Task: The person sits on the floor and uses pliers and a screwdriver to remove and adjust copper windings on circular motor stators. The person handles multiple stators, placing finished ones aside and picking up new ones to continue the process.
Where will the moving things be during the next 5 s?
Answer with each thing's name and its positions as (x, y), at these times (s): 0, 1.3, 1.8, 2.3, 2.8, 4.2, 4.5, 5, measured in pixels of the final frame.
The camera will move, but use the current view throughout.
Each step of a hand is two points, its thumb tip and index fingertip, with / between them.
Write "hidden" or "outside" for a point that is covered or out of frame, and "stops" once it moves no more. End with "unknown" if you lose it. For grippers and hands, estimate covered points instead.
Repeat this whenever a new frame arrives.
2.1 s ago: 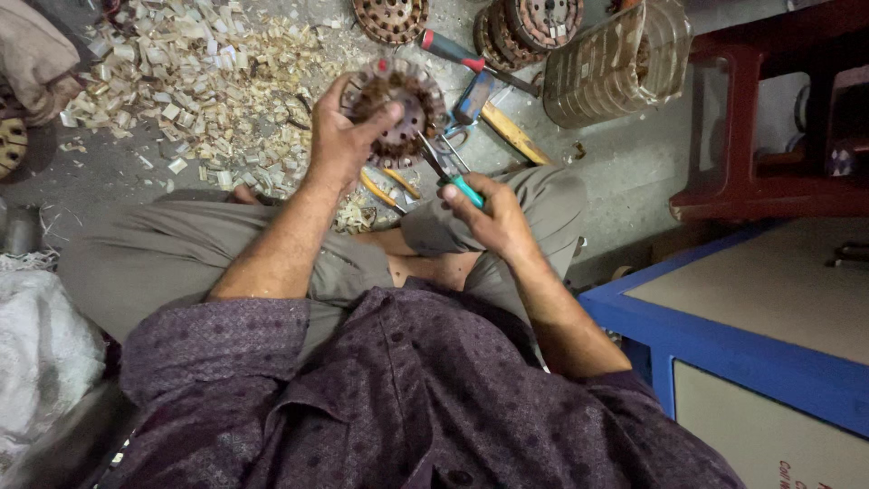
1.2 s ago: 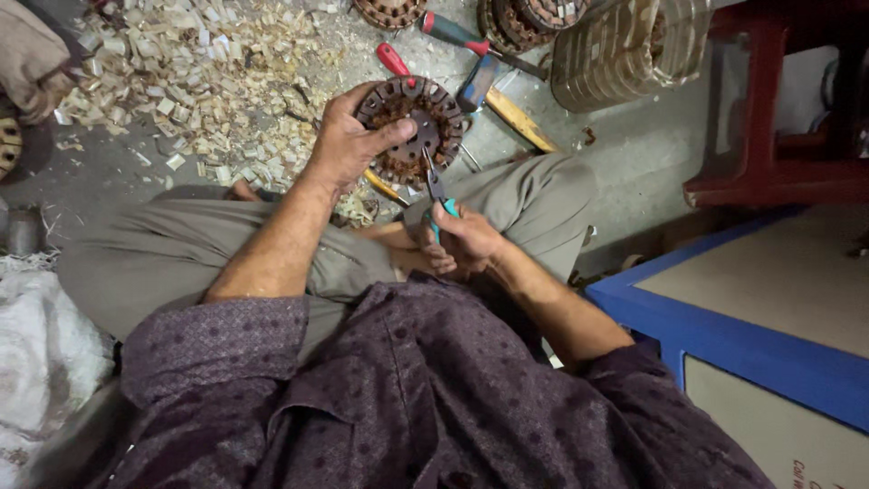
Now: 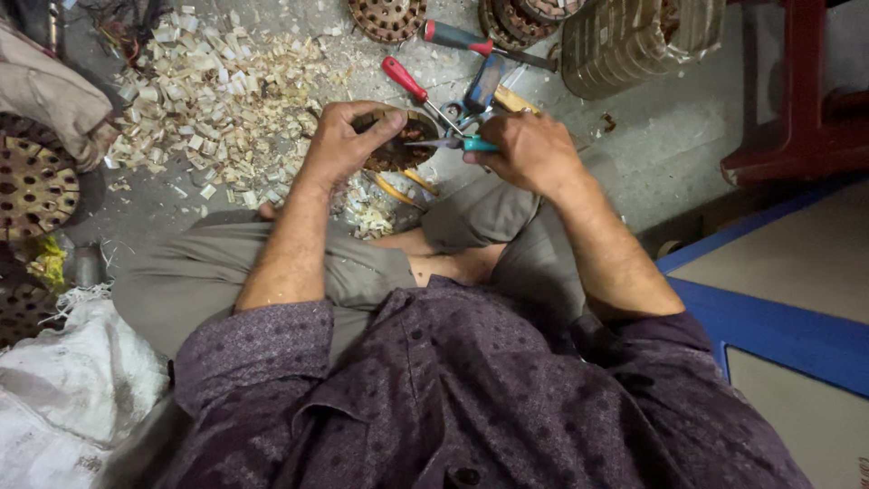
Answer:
round motor stator with copper windings: (396, 140) (390, 142) (381, 141) (342, 95) (340, 90) (354, 102) stops
teal-handled needle-nose pliers: (459, 143) (441, 131) (443, 141) (425, 144) (391, 131) stops
yellow-handled cutting pliers: (396, 183) (396, 183) (396, 183) (396, 183) (371, 170) (396, 140) (400, 141) (407, 142)
left hand: (405, 122)/(401, 116) (400, 121)/(395, 115) (394, 118)/(384, 119) (322, 61)/(323, 70) (333, 68)/(325, 59) (349, 78)/(343, 80) stops
right hand: (469, 165)/(492, 152) (488, 135)/(487, 129) (458, 154)/(466, 152) (448, 157)/(466, 146) (384, 191)/(391, 169) (413, 145)/(391, 149) (417, 144)/(397, 142) (405, 148)/(420, 171)

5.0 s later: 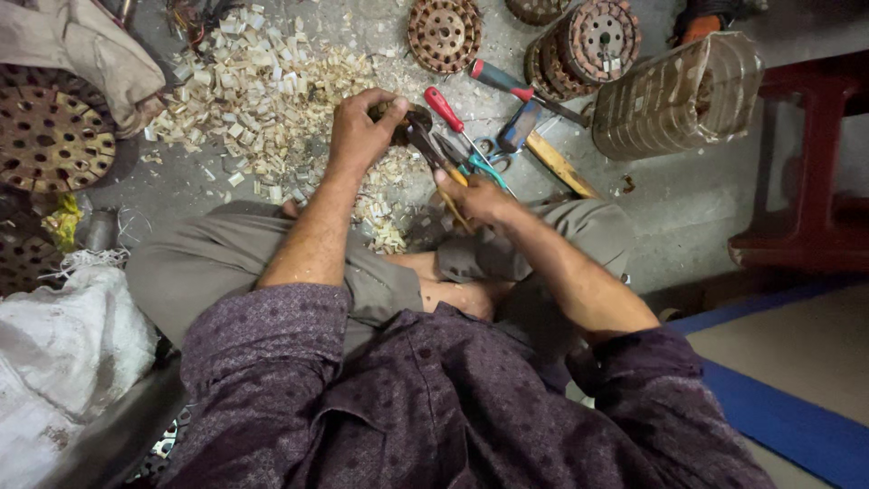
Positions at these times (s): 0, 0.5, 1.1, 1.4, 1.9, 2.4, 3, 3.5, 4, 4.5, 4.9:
round motor stator with copper windings: (401, 124) (400, 119) (387, 112) (398, 101) (417, 101) (431, 110) (438, 116) (436, 112) (425, 119) (425, 113) (413, 117)
yellow-handled cutting pliers: (443, 168) (432, 160) (438, 191) (436, 201) (475, 195) (475, 170) (502, 181) (476, 179) (472, 189) (471, 167) (459, 180)
left hand: (405, 103)/(398, 102) (387, 85)/(384, 101) (349, 75)/(356, 88) (368, 65)/(381, 74) (403, 69)/(397, 72) (431, 91)/(423, 92) (452, 111)/(439, 104) (440, 96)/(430, 98) (440, 104)/(425, 102) (439, 106)/(424, 100) (425, 98)/(413, 99)
right hand: (440, 174)/(448, 197) (419, 172)/(444, 173) (427, 210)/(442, 218) (437, 220)/(448, 210) (467, 215)/(458, 232) (473, 195)/(440, 176) (494, 183)/(459, 178) (441, 192)/(446, 214) (444, 195)/(446, 220) (458, 208)/(473, 192) (444, 197)/(438, 215)

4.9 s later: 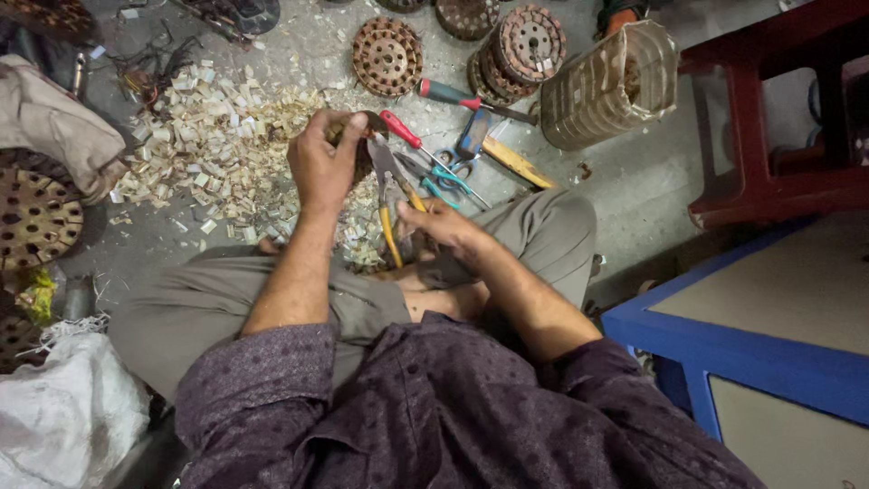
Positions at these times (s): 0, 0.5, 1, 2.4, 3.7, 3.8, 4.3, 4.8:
round motor stator with copper windings: (354, 140) (335, 134) (343, 112) (378, 153) (391, 184) (390, 185) (387, 195) (375, 170)
teal-handled needle-nose pliers: (428, 182) (428, 182) (428, 182) (431, 203) (419, 247) (417, 248) (410, 262) (411, 249)
yellow-handled cutting pliers: (394, 194) (355, 219) (344, 254) stops
left hand: (362, 120)/(352, 123) (301, 99)/(312, 103) (330, 124)/(295, 117) (332, 121)/(336, 119) (390, 171)/(391, 159) (394, 171)/(392, 159) (394, 195)/(389, 169) (362, 145)/(360, 135)
right hand: (401, 211)/(400, 230) (406, 220)/(412, 236) (410, 205)/(426, 200) (442, 209)/(447, 223) (430, 252)/(431, 277) (426, 256)/(425, 279) (422, 287)/(427, 312) (432, 236)/(420, 271)

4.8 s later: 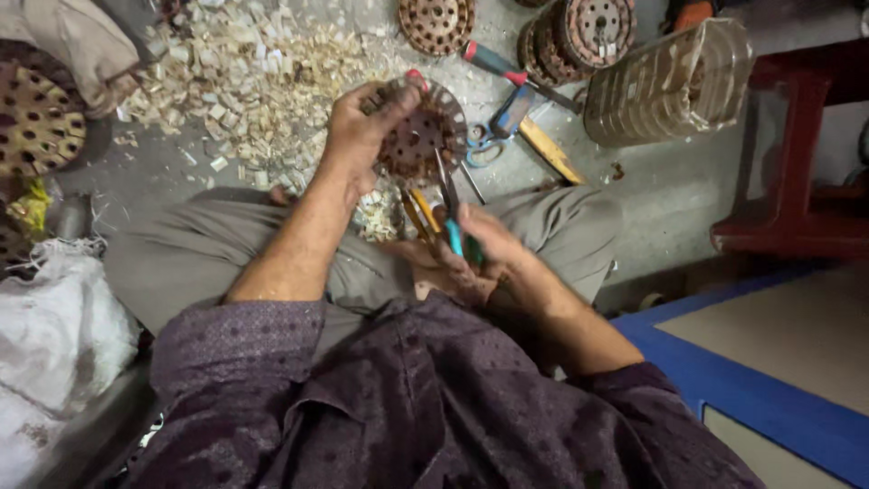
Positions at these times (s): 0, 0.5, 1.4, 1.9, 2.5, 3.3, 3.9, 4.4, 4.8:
round motor stator with copper windings: (418, 132) (400, 110) (405, 116) (407, 119) (410, 120) (409, 111) (421, 125) stops
teal-handled needle-nose pliers: (454, 217) (454, 205) (472, 196) (468, 190) (472, 194) (478, 196) (463, 188) (474, 184) (466, 187)
left hand: (412, 101)/(406, 92) (380, 74)/(351, 80) (389, 87)/(363, 73) (394, 88)/(390, 92) (399, 90)/(392, 103) (398, 88)/(386, 80) (404, 97)/(402, 99) (417, 107)/(404, 112) (424, 113)/(414, 106)
right hand: (464, 210)/(444, 244) (457, 221)/(439, 232) (460, 211)/(461, 214) (458, 207)/(474, 211) (462, 208)/(482, 221) (470, 211)/(474, 223) (454, 200)/(448, 211) (468, 199)/(470, 211) (466, 195)/(460, 214)

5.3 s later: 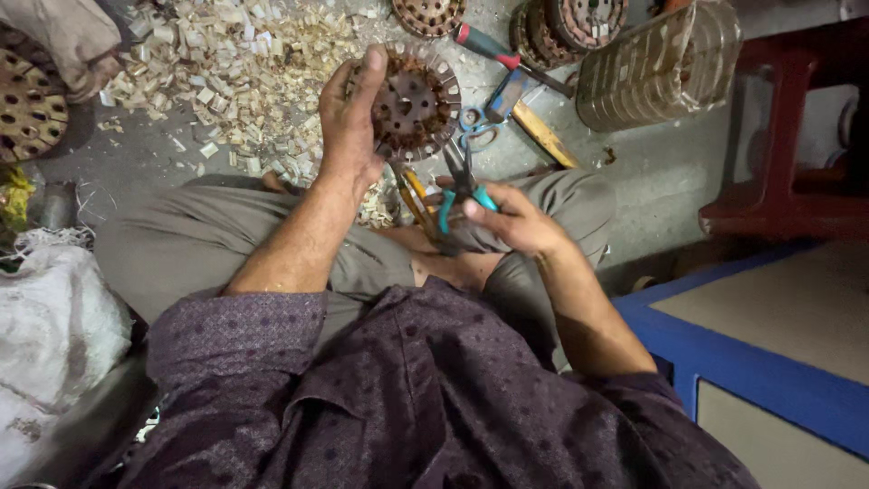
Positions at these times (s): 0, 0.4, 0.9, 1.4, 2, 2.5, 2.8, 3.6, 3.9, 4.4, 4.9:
round motor stator with copper windings: (405, 103) (414, 107) (416, 113) (429, 70) (396, 64) (417, 72) (426, 83) (403, 83) (388, 88) stops
teal-handled needle-nose pliers: (463, 186) (457, 196) (456, 180) (490, 135) (475, 157) (477, 155) (465, 157) (477, 195) (618, 128) (699, 100) (469, 163)
left hand: (374, 70)/(356, 63) (392, 78)/(394, 73) (394, 85)/(396, 87) (360, 47)/(420, 33) (398, 73)/(336, 29) (419, 83)/(374, 30) (430, 97)/(409, 45) (401, 75)/(384, 35) (387, 79)/(355, 51) (394, 76)/(375, 46) (393, 83)/(338, 65)
right hand: (468, 210)/(445, 193) (465, 201)/(440, 216) (446, 194)/(456, 207) (482, 150)/(508, 136) (473, 185)/(464, 178) (468, 174)/(463, 168) (457, 167)/(454, 188) (470, 198)/(482, 214) (613, 135)/(628, 135) (691, 126)/(701, 127) (468, 176)/(460, 184)

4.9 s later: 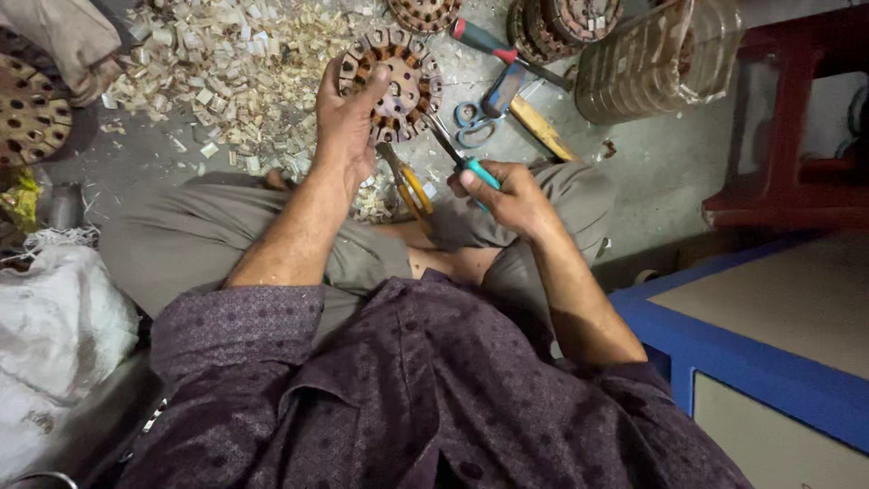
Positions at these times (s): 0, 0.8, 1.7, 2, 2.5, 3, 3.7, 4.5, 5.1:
round motor stator with copper windings: (388, 86) (397, 89) (410, 100) (415, 117) (413, 105) (407, 94) (397, 93) (418, 109) (387, 92)
teal-handled needle-nose pliers: (464, 163) (457, 165) (449, 179) (446, 201) (468, 207) (783, 95) (482, 175) (448, 190) (593, 146)
left hand: (387, 84)/(333, 67) (397, 84)/(344, 53) (407, 95)/(388, 55) (414, 116)/(411, 72) (415, 89)/(399, 57) (410, 100)/(369, 53) (396, 89)/(355, 63) (416, 101)/(401, 67) (384, 75)/(349, 59)
right hand: (463, 176)/(456, 184) (453, 173)/(450, 192) (462, 174)/(461, 210) (467, 177)/(471, 227) (465, 210)/(464, 235) (748, 107)/(754, 101) (485, 191)/(479, 194) (466, 180)/(455, 229) (572, 152)/(569, 162)

